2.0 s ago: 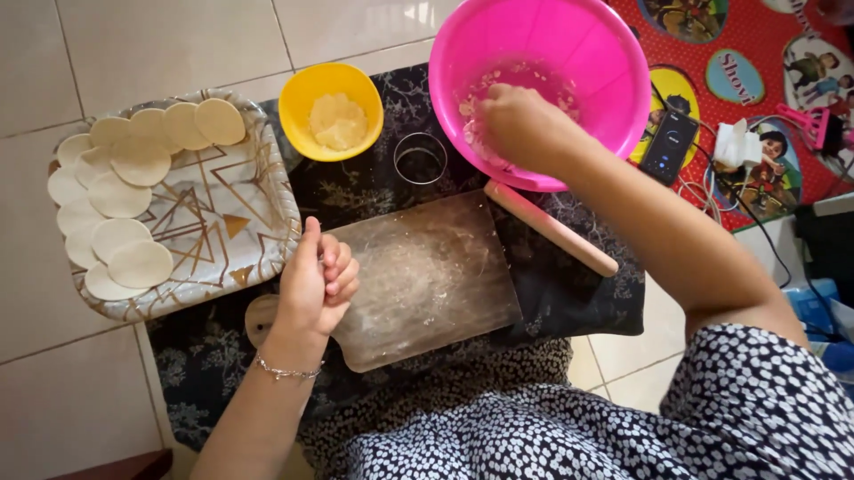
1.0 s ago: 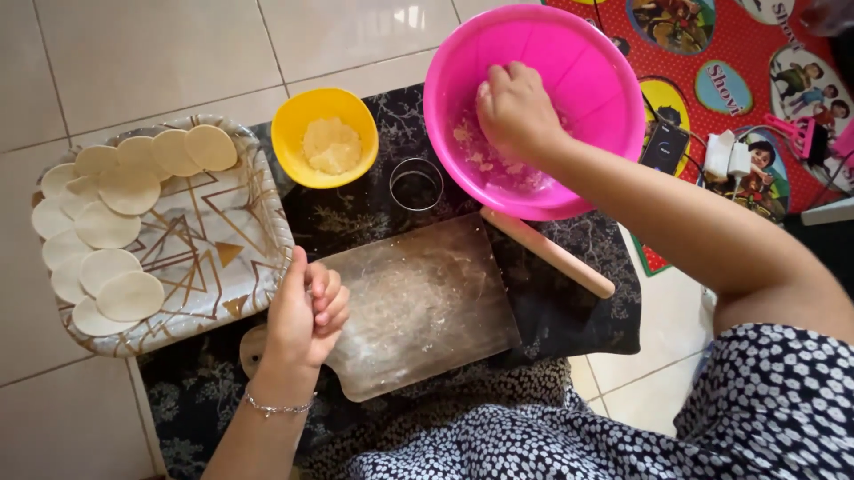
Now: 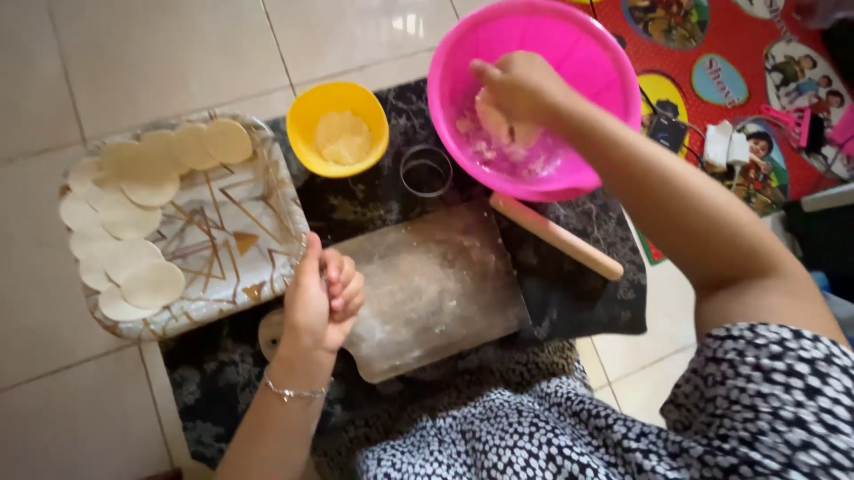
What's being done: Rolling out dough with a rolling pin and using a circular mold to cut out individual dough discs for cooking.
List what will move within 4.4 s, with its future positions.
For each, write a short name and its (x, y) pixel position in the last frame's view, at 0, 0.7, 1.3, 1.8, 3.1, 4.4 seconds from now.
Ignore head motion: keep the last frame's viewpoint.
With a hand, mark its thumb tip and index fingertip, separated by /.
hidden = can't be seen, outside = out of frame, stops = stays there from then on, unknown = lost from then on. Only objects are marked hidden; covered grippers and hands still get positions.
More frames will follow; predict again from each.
large lump of white dough: (502, 120) (498, 121) (484, 116) (485, 107) (495, 106) (502, 119)
left hand: (313, 234)/(332, 280) (316, 231)/(337, 274) (309, 228)/(330, 273) (309, 229)/(329, 274) (310, 227)/(330, 271) (317, 224)/(333, 263)
right hand: (477, 67)/(478, 107) (496, 136)/(492, 88) (473, 108)/(493, 116) (476, 93)/(500, 114) (520, 97)/(510, 98) (561, 86)/(558, 82)

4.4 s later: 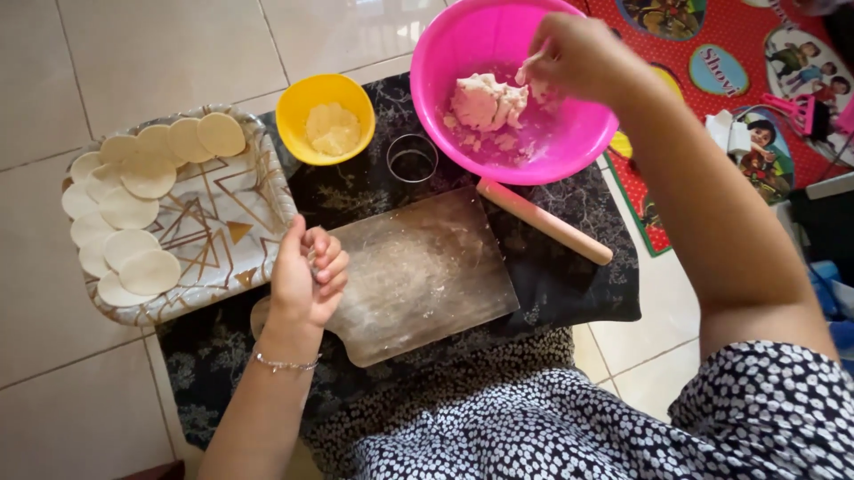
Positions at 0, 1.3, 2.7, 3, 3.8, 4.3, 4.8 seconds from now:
small dough ball: hidden (408, 166) hidden (503, 115) (533, 115) (544, 115) (522, 106)
left hand: (304, 214)/(318, 251) (390, 107)/(409, 100) (297, 201)/(342, 190) (294, 242)/(329, 231) (265, 233)/(326, 223) stops
right hand: (536, 71)/(534, 67) (479, 108)/(460, 105) (588, 52)/(558, 117) (513, 102)/(497, 93) (593, 59)/(552, 113) (584, 61)/(551, 93) (564, 64)/(535, 96)

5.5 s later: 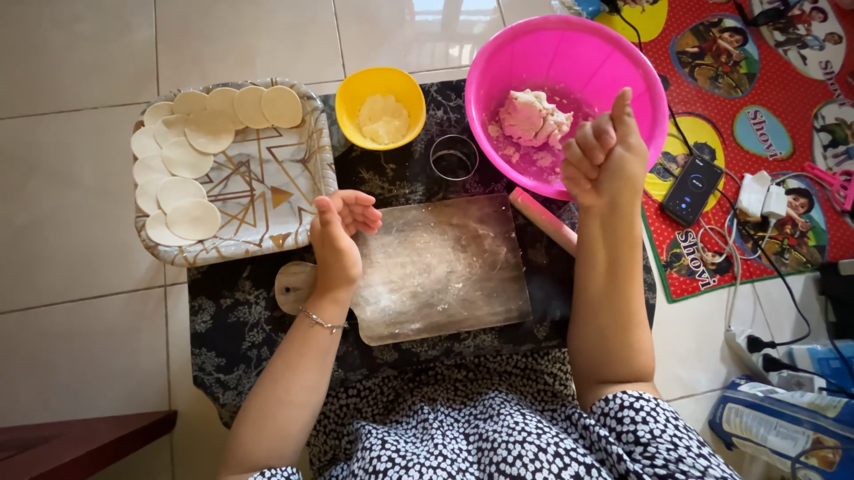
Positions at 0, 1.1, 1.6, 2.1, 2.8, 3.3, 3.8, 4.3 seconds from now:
small dough ball: hidden hidden (475, 227) (465, 231) (464, 242) (464, 249) (482, 239) (500, 229)
left hand: (316, 203)/(374, 205) (325, 194)/(371, 202) (327, 194)/(372, 203) (326, 196)/(373, 203) (344, 241)/(379, 242) (343, 236)/(378, 239) (351, 242)/(385, 246) (349, 241)/(383, 245)
right hand: (632, 93)/(614, 148) (659, 100)/(624, 149) (463, 202)/(446, 206) (462, 203)/(443, 216) (510, 203)/(502, 240) (467, 239)/(453, 223) (519, 205)/(506, 254) (517, 205)/(481, 213)

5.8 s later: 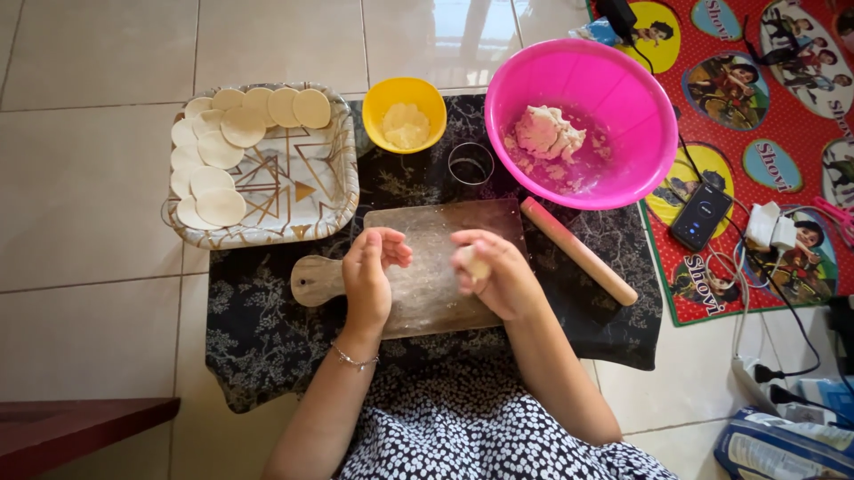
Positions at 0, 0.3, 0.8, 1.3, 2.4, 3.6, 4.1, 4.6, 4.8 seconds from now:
small dough ball: (476, 265) (494, 269) (468, 244) hidden hidden (403, 227) (390, 236) (378, 245) (378, 243)
left hand: (370, 232)/(401, 239) (371, 231)/(400, 239) (372, 230)/(401, 238) (372, 231)/(401, 239) (379, 215)/(402, 243) (394, 212)/(400, 206) (352, 209)/(375, 251) (366, 210)/(385, 218) (330, 209)/(359, 242)
right hand: (478, 245)/(456, 238) (505, 225)/(483, 265) (483, 244)/(472, 215) (517, 218)/(506, 266) (557, 207)/(562, 192) (572, 221)/(574, 217) (584, 222)/(574, 220) (578, 225)/(568, 223) (574, 227)/(567, 224)

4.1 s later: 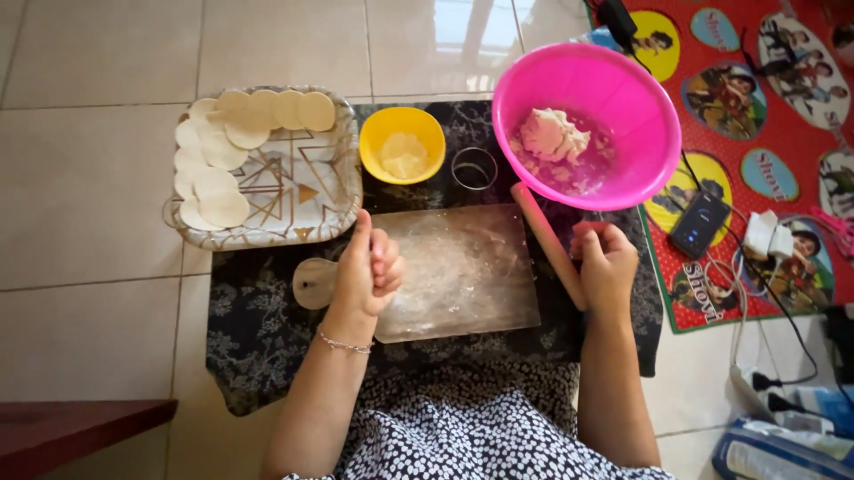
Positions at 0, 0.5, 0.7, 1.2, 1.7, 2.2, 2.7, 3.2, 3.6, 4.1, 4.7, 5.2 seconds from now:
small dough ball: (393, 241) (381, 250) (380, 248) (380, 244) (378, 246) (376, 248) (377, 246) (379, 244) (380, 243) (373, 244) (365, 244) (382, 240)
left hand: (355, 213)/(378, 256) (369, 215)/(388, 223) (333, 214)/(362, 247) (361, 212)/(396, 219) (324, 212)/(349, 252) (365, 217)/(381, 210) (359, 221)/(377, 219) (340, 213)/(377, 248) (362, 224)/(378, 218) (337, 212)/(362, 235) (350, 212)/(372, 215) (361, 218)/(384, 216)

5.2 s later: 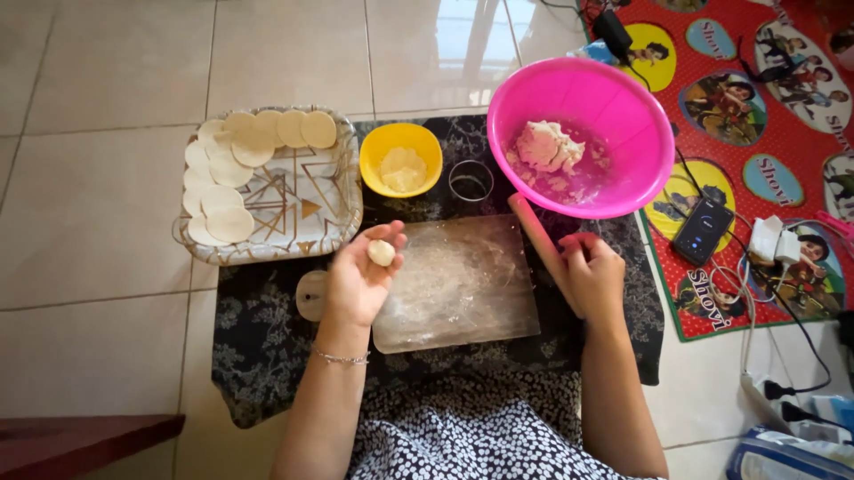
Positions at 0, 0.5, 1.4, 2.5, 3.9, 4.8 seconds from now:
left hand: (361, 231)/(384, 229) (336, 227)/(360, 268) (332, 230)/(366, 261) (360, 235)/(387, 236) (334, 232)/(356, 271) (357, 238)/(373, 231)

